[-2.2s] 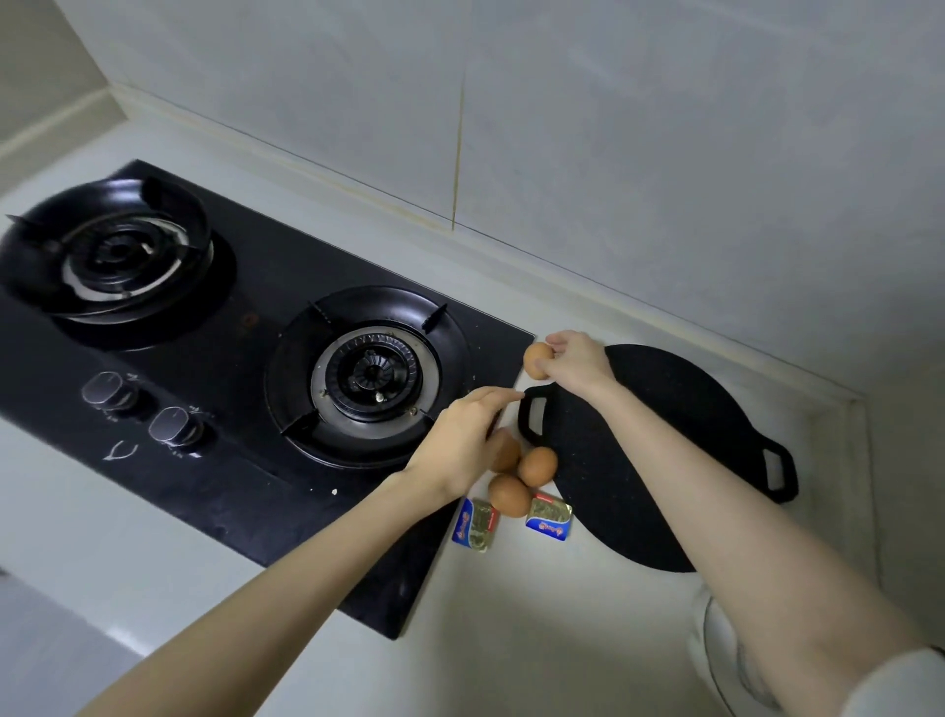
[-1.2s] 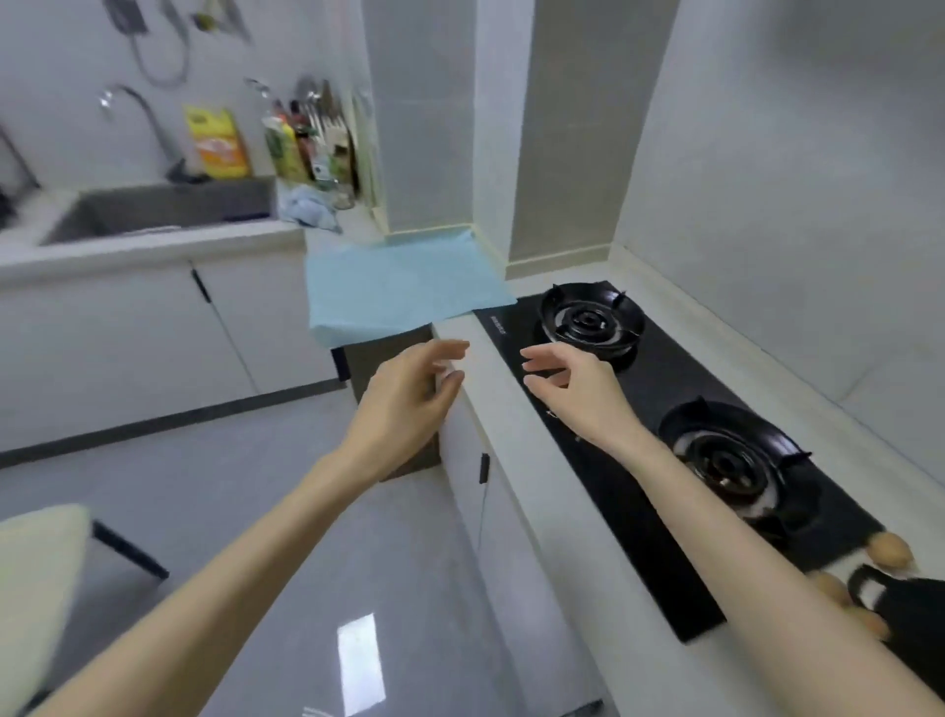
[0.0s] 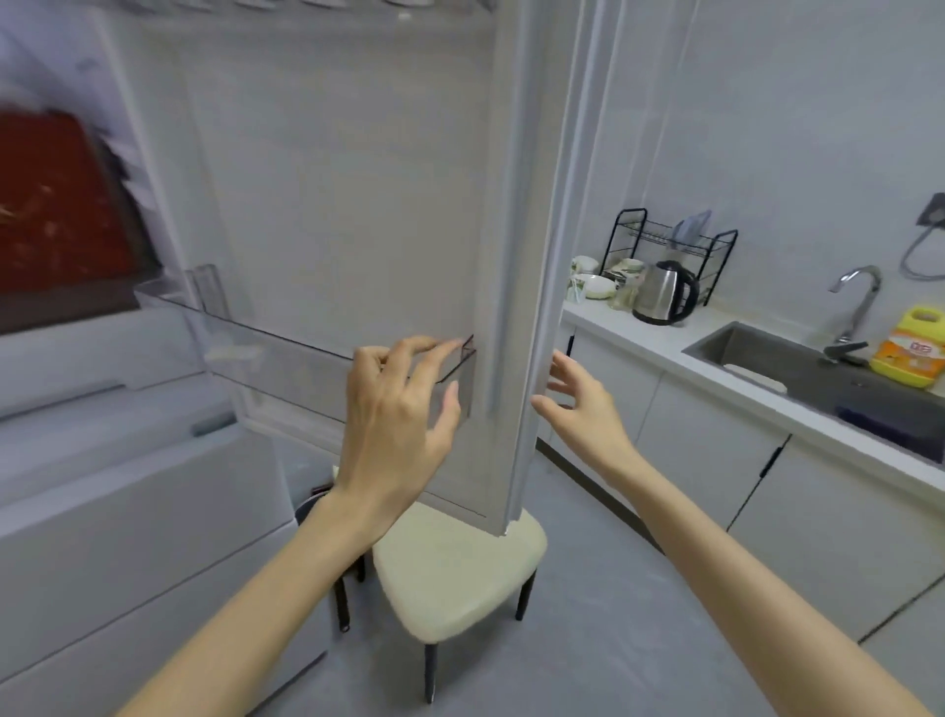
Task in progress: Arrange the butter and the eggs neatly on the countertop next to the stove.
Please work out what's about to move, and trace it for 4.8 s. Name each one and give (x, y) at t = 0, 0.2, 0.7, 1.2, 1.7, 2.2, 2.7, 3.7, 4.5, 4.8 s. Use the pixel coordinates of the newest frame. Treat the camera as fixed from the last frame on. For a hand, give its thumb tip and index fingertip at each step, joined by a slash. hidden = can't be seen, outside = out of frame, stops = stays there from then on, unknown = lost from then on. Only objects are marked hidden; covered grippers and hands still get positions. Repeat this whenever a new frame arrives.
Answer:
white refrigerator door: (354, 237) (368, 239) (344, 269) (80, 375) outside outside outside (60, 292) hidden hidden
left hand: (449, 382)/(451, 338) (446, 381)/(448, 354) (353, 443)/(367, 397) (135, 614)/(124, 493) outside outside outside (285, 421)/(315, 382) unknown
right hand: (535, 398)/(536, 350) (536, 388)/(521, 359) (497, 436)/(487, 410) (351, 577)/(291, 536) (131, 513)/(67, 487) (7, 405)/outside (9, 392)/outside (338, 476)/(342, 429) unknown

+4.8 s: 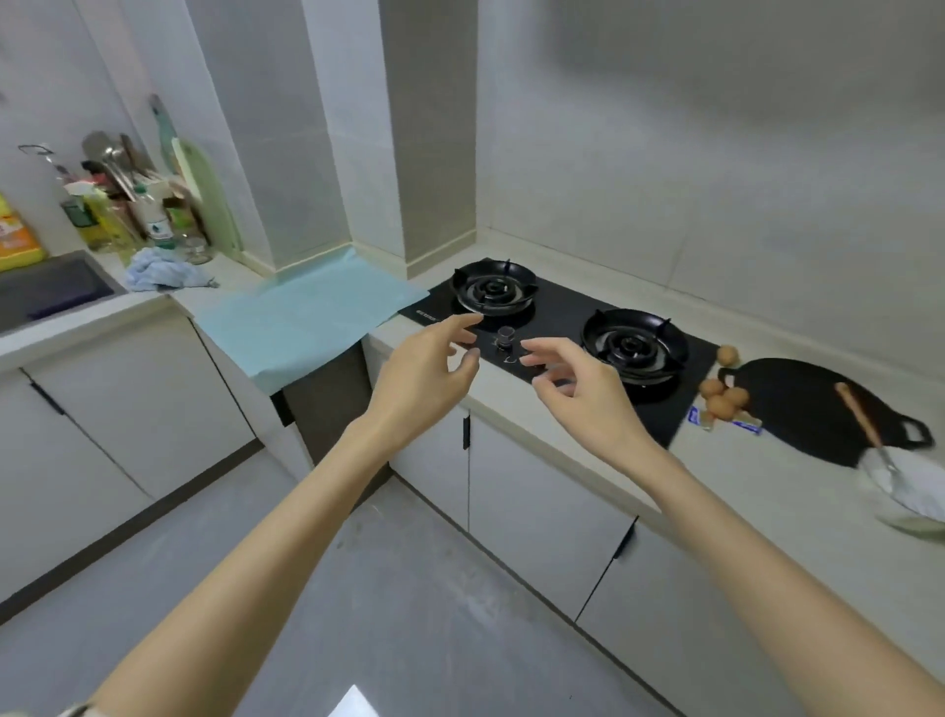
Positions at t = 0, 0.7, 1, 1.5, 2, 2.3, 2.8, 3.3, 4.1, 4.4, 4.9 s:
white bowl with whisk: (905, 488) (905, 488) (905, 488) (905, 488) (912, 489) (909, 500) (939, 549) outside outside stops
small butter pack: (700, 418) (700, 418) (700, 418) (700, 418) (700, 418) (700, 418) (700, 418) (700, 418) (703, 418) (700, 425) (731, 453)
small butter pack: (747, 423) (747, 423) (747, 423) (747, 423) (747, 423) (747, 423) (747, 423) (747, 423) (750, 421) (747, 429) (781, 460)
left hand: (476, 346)/(482, 310) (622, 308)/(644, 288) (691, 330)/(717, 314) (803, 379)/(822, 368) (837, 425)/(848, 420) (881, 431)/(878, 450) (909, 443)/(906, 486) (890, 453)/(896, 468) (712, 414)/(714, 402) (710, 421)/(711, 406) (744, 451)/(736, 440)
right hand: (540, 381)/(523, 344) (668, 353)/(666, 321) (745, 384)/(746, 348) (867, 451)/(892, 425) (873, 481)/(905, 437) (869, 480)/(907, 453) (884, 501)/outside (899, 498)/outside (751, 423)/(752, 407) (750, 428)/(753, 415) (772, 462)/(796, 458)

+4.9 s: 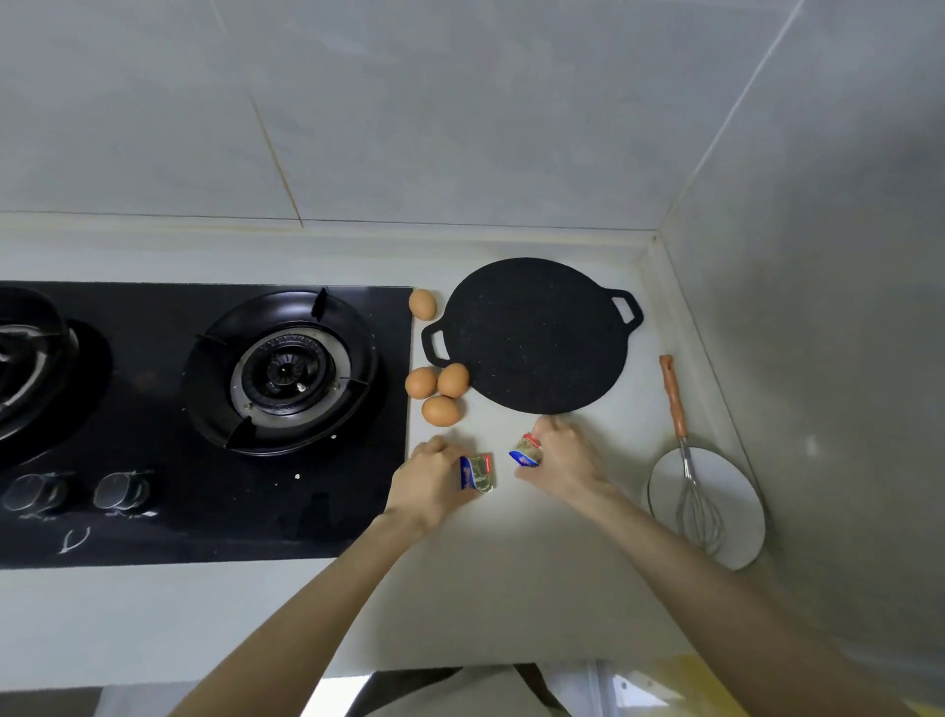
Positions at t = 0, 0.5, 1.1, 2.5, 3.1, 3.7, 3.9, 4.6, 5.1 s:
small butter pack: (475, 472) (528, 468) (547, 461) stops
small butter pack: (527, 449) (560, 472) (583, 463) (576, 459) stops
brown egg: (442, 411) (442, 411) (442, 411) (447, 424) (428, 472) (426, 499) stops
brown egg: (453, 380) (453, 380) (453, 380) (458, 386) (462, 430) (450, 459) (450, 461) stops
brown egg: (422, 383) (422, 383) (422, 383) (422, 383) (422, 383) (422, 383) (422, 383) (431, 390) (431, 411)
left hand: (486, 484)/(473, 459) (537, 480)/(530, 458) (553, 473)/(546, 443) (457, 433)/(454, 405) (444, 485)/(430, 458) (438, 519)/(424, 480) (438, 521)/(419, 479) (426, 501)/(405, 451) (424, 516)/(404, 462)
right hand: (520, 467)/(540, 438) (563, 480)/(570, 453) (591, 462)/(598, 443) (461, 393)/(443, 366) (456, 445)/(456, 416) (441, 476)/(452, 449) (442, 475)/(450, 448) (438, 407)/(427, 371) (419, 430)/(420, 404)

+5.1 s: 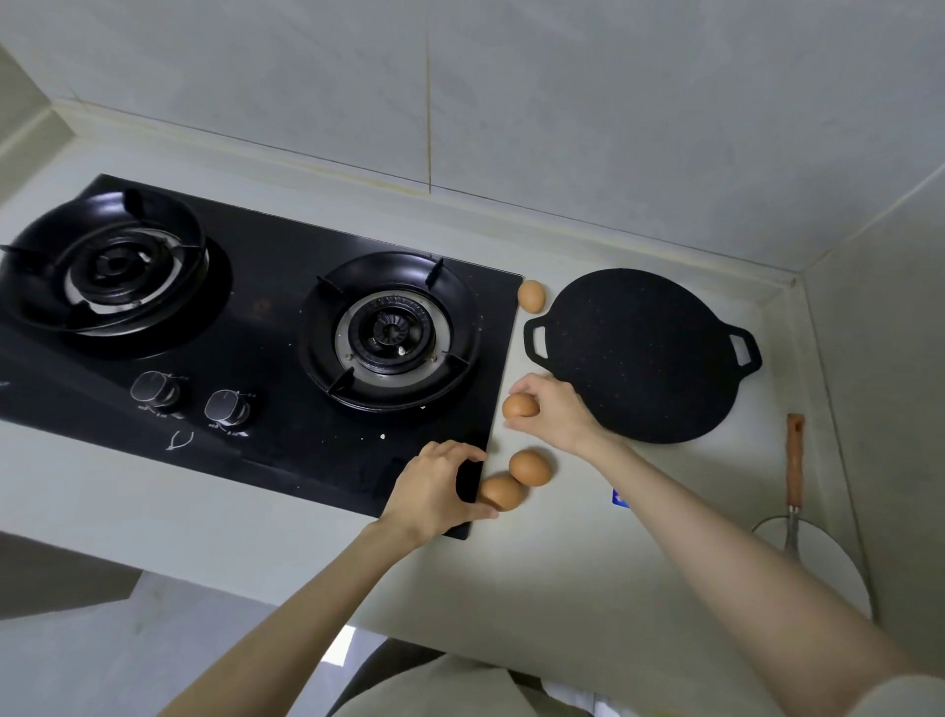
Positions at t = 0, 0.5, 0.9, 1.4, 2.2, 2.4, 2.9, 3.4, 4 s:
brown egg: (532, 296) (532, 296) (532, 296) (530, 296) (541, 334) (553, 405) (549, 433) stops
brown egg: (520, 407) (506, 435) stops
left hand: (499, 511)/(487, 451) (500, 506)/(486, 460) (503, 485)/(488, 447) (489, 418)/(488, 391) (496, 431)/(482, 398) (496, 432)/(483, 399) (500, 438)/(500, 403) stops
right hand: (506, 423)/(511, 397) (494, 453)/(496, 425) (504, 417)/(504, 396) (529, 312)/(529, 282) (533, 350)/(537, 312) (545, 423)/(546, 386) (544, 448)/(542, 413) stops

